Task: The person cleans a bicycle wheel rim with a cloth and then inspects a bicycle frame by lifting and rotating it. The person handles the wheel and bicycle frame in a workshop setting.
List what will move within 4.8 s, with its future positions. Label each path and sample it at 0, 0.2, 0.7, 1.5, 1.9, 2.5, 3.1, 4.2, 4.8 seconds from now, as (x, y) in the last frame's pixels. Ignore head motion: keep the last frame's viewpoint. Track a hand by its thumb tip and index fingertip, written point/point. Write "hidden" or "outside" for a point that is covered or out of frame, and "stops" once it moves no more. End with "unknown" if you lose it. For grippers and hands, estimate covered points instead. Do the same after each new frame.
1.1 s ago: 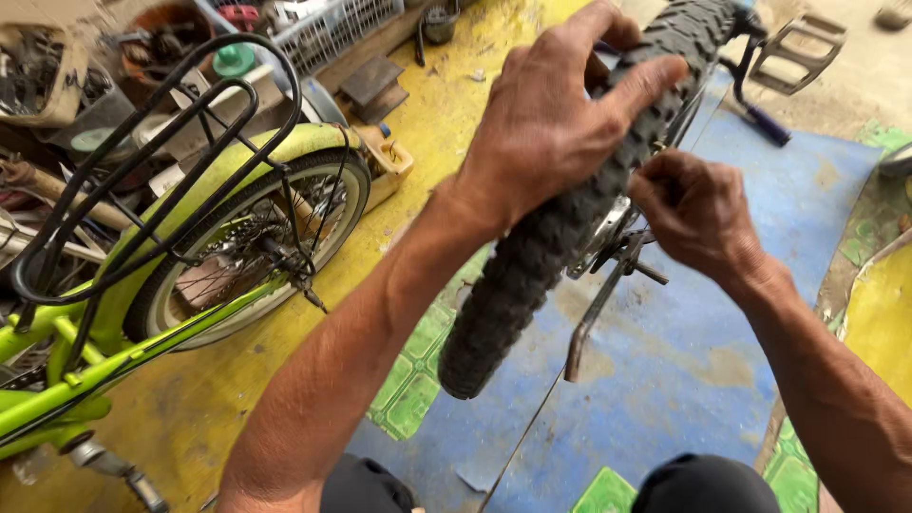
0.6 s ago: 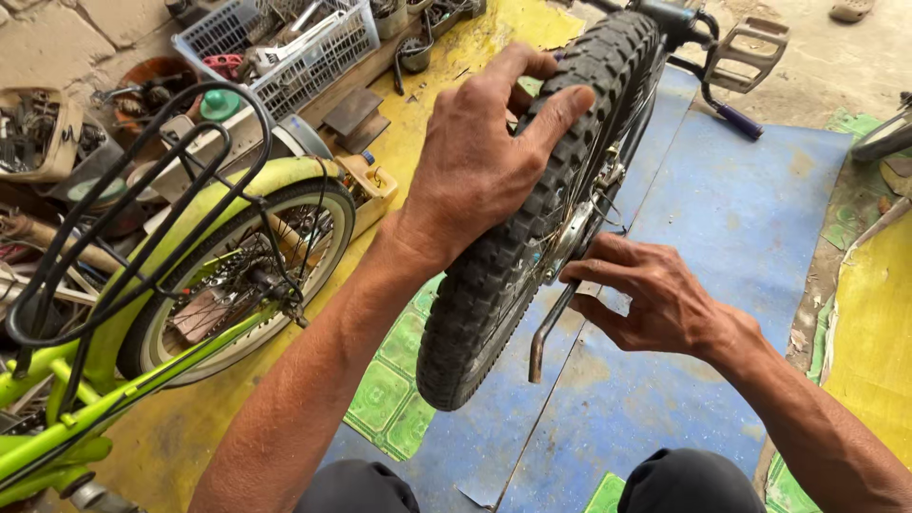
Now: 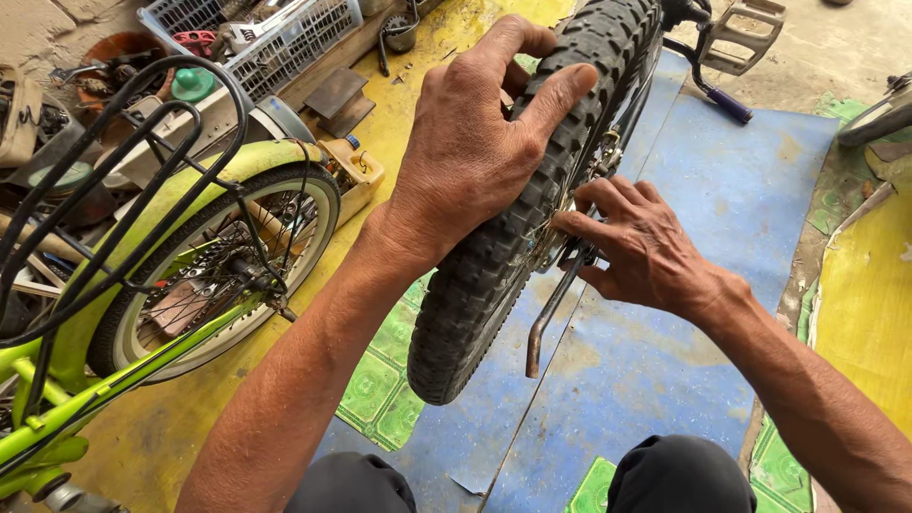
black bicycle with knobby tire: (581, 178) (580, 177) (578, 166) (582, 170) (576, 169) (583, 171) (591, 173) (589, 167) (561, 181)
left hand: (587, 77)/(554, 49) (588, 70)/(558, 45) (578, 87)/(553, 65) (583, 90)/(562, 64) (571, 109)/(549, 83) (561, 123)/(535, 77) (570, 124)/(548, 89) (455, 350)/(423, 306) (456, 396)/(430, 365)
right hand: (585, 273)/(554, 224) (579, 270)/(564, 205) (555, 277)/(626, 173) (545, 279)/(612, 162) (551, 271)/(617, 166) (569, 274)/(617, 197) (560, 270)/(618, 178) (544, 323)/(548, 294) (527, 288)/(511, 285)

